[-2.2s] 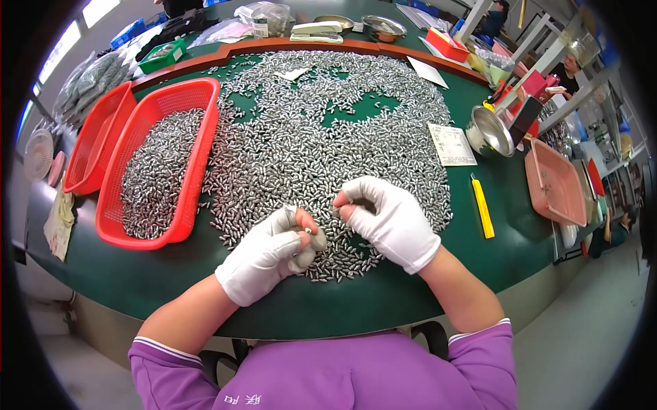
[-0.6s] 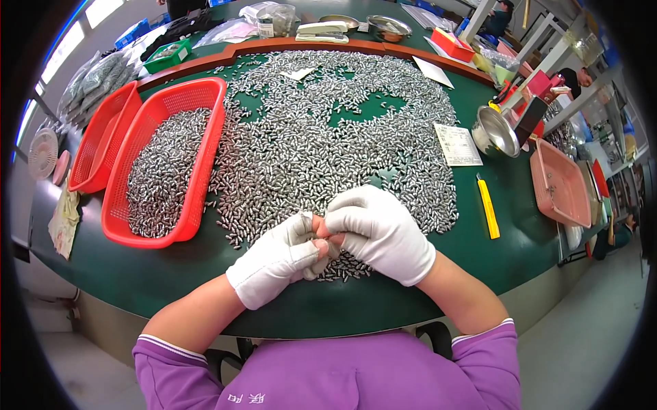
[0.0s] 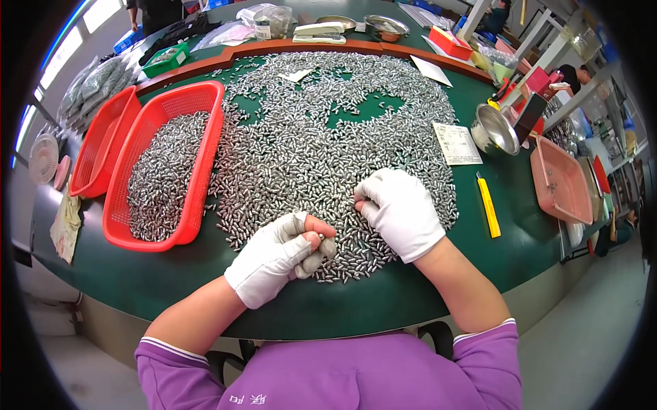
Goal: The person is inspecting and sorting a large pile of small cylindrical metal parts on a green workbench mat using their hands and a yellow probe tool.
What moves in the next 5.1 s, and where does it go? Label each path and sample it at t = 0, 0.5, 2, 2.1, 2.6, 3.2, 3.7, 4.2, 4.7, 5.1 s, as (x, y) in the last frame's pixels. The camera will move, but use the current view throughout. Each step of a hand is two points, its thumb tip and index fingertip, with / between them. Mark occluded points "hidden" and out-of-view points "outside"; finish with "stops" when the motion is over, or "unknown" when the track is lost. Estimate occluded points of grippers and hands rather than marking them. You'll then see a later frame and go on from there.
left hand: (319, 233)/(326, 234) (321, 238)/(323, 231) (325, 238)/(326, 239) (324, 238)/(326, 239) (311, 227)/(320, 229) (295, 214)/(304, 217) (303, 219)/(309, 224) (317, 242)/(325, 249) stops
right hand: (361, 205)/(362, 197) (327, 244)/(319, 235) (361, 203)/(361, 191) (361, 202)/(362, 192) (391, 166)/(384, 149) (343, 158)/(347, 146) (322, 147)/(318, 133) (240, 207)/(233, 169) (288, 188)/(293, 177) (378, 190)/(371, 178)

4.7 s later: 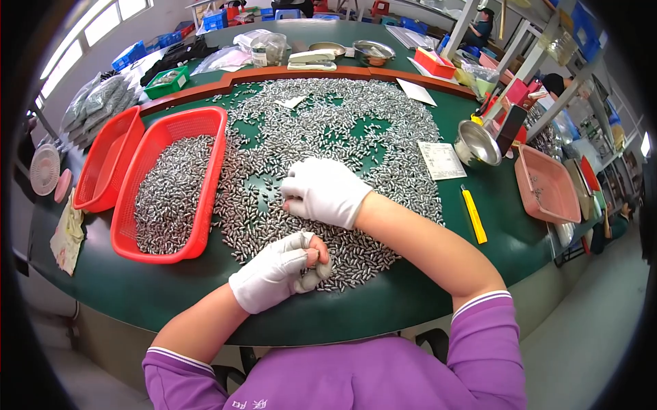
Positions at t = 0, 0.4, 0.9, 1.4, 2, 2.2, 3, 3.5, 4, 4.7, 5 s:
right hand: (288, 206)/(293, 195) (371, 204)/(364, 194) (350, 218)/(351, 211) (351, 219)/(353, 210) (330, 253)/(325, 237) (331, 256)/(330, 245) (342, 240)/(350, 229) (349, 229)/(348, 209) (343, 238)/(352, 227) (351, 229)/(351, 219) (345, 235)/(347, 226)

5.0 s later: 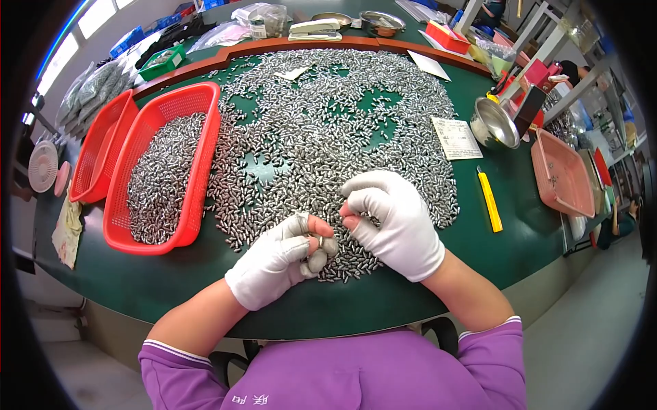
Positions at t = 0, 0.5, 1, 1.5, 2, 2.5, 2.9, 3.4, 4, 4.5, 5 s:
yellow craft knife probe: (490, 200) (490, 200) (490, 200) (490, 200) (490, 200) (490, 200) (490, 200) (490, 200) (494, 200) (496, 201) (326, 309)
left hand: (316, 240)/(325, 235) (322, 241)/(323, 234) (318, 235)/(320, 234) (315, 242)/(319, 232) (326, 242)/(327, 233) (322, 240)/(321, 237) (325, 245)/(318, 243) (325, 246)/(319, 241) (171, 159)/(169, 154) (237, 283)/(232, 284) (255, 300)/(252, 293)
right hand: (350, 220)/(352, 211) (334, 243)/(330, 217) (368, 203)/(371, 196) (370, 204)/(372, 197) (330, 249)/(325, 235) (336, 245)/(334, 231) (337, 247)/(345, 236) (395, 169)/(396, 155) (474, 151)/(485, 129) (483, 199)/(491, 184) (329, 317)/(297, 298)

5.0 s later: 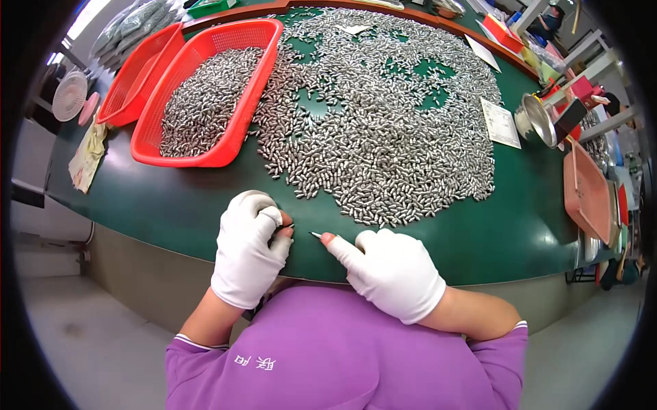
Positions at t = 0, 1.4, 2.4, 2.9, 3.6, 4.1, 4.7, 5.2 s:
yellow craft knife probe: (354, 253) (334, 246) (523, 185) (516, 189) stops
left hand: (280, 234)/(280, 225) (283, 232)/(278, 228) (327, 166)/(331, 156) (349, 146)/(360, 144) (352, 164)/(369, 148) (348, 151)/(357, 144) (368, 158)/(366, 159) (364, 153)/(366, 154)
right hand: (355, 264)/(327, 237) (332, 257)/(314, 230) (515, 182)/(525, 166) (394, 154)/(397, 150) (393, 155)/(396, 148) (391, 144)/(392, 140) (382, 156)/(379, 137) (395, 145)/(400, 141)

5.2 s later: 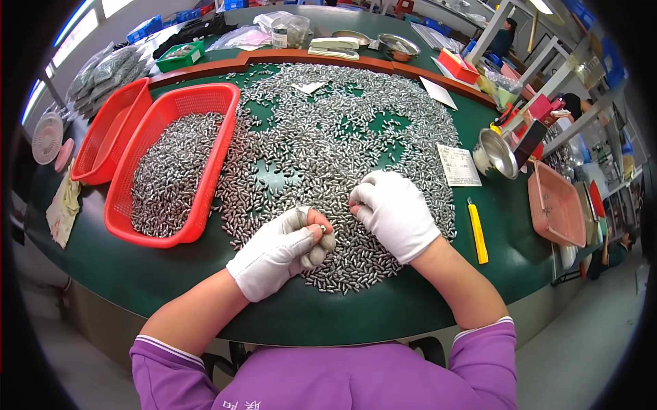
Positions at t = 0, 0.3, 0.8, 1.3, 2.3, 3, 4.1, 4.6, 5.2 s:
left hand: (322, 228)/(324, 227) (320, 230)/(323, 224) (326, 234)/(327, 227) (322, 230)/(325, 230) (315, 226)/(321, 226) (324, 234)/(325, 231) (298, 205)/(302, 211) (315, 230)/(314, 225) (330, 244)/(328, 239)
right hand: (354, 209)/(358, 204) (353, 208)/(355, 203) (338, 229)/(333, 214) (357, 213)/(358, 204) (358, 211)/(360, 206) (346, 226)/(342, 214) (428, 212)/(427, 200) (369, 211)/(372, 205) (354, 228)/(353, 209)

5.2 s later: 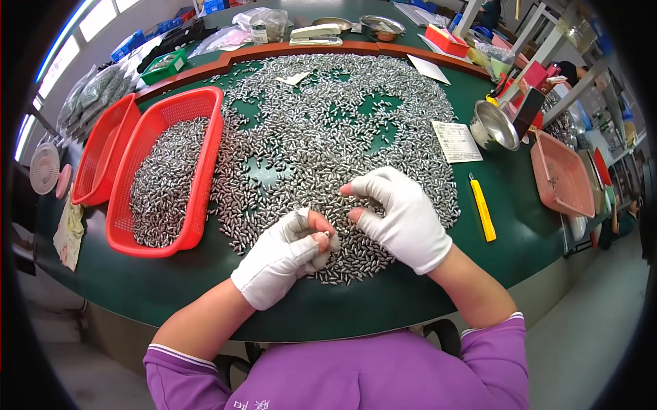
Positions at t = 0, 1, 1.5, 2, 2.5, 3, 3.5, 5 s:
left hand: (326, 235)/(325, 230) (327, 242)/(321, 231) (330, 243)/(324, 234) (296, 204)/(313, 212) (286, 196)/(309, 203) (294, 201)/(317, 209) (324, 232)/(321, 224) (324, 233)/(323, 227)
right hand: (351, 216)/(348, 196) (336, 241)/(334, 227) (339, 239)/(342, 226) (505, 123)/(505, 121) (350, 211)/(350, 201) (356, 206)/(358, 199) (327, 231)/(328, 222) (329, 235)/(328, 221)

